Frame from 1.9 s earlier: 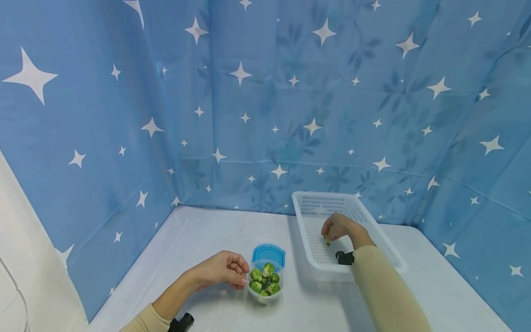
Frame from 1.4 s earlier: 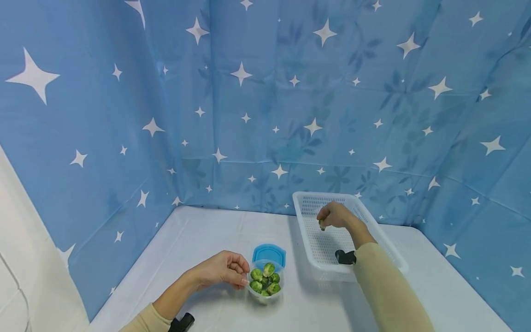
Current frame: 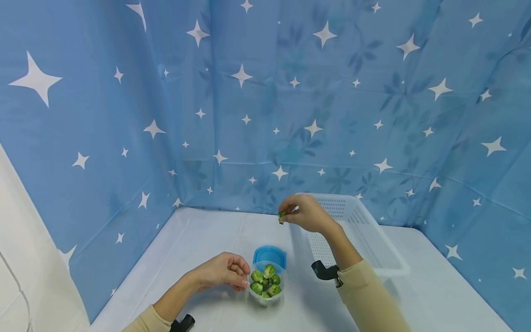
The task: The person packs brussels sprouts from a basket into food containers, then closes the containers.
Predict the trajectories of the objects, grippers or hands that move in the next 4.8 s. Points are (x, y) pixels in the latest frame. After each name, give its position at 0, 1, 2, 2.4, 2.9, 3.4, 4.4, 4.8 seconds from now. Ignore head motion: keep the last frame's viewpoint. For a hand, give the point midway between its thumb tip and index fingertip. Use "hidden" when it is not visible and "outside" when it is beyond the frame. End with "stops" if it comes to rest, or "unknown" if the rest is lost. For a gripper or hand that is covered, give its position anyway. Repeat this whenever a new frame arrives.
small brussels sprout: (281, 217) (270, 238) (269, 255) (269, 265) (267, 276) (266, 283) stops
right hand: (284, 217) (272, 240) (271, 258) (273, 267) (270, 279) (270, 285) stops

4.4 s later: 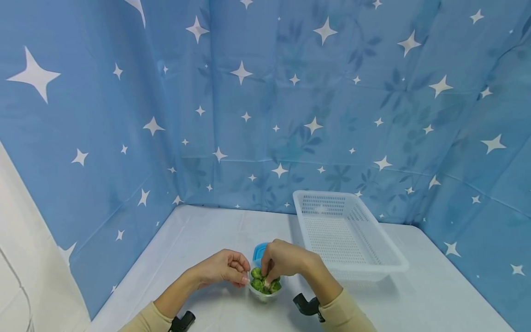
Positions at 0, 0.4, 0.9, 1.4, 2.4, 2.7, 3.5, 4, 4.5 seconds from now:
round blue plastic lid: (260, 254) (260, 254) (260, 254) (260, 254) (268, 242) (266, 233) (266, 249) (266, 261) (267, 270)
left hand: (252, 277) (252, 277) (251, 270) (254, 244) (260, 239) (257, 231) (253, 249) (255, 259) (256, 268)
right hand: (269, 282) (268, 282) (259, 242) (267, 235) (280, 237) (273, 232) (263, 245) (264, 256) (263, 265)

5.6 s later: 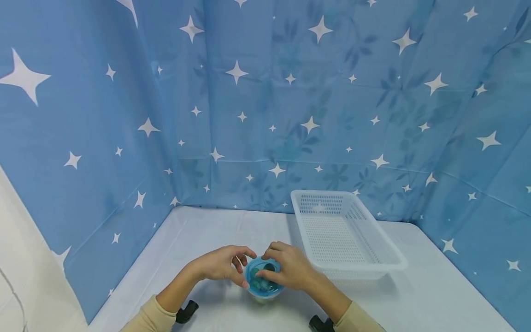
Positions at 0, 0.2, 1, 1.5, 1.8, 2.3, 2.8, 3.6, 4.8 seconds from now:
clear round container of sprouts: (264, 290) (264, 290) (264, 290) (264, 290) (264, 290) (264, 290) (262, 290) (260, 280) (260, 281)
right hand: (263, 270) (263, 270) (261, 269) (262, 265) (263, 267) (263, 267) (264, 266) (265, 252) (263, 263)

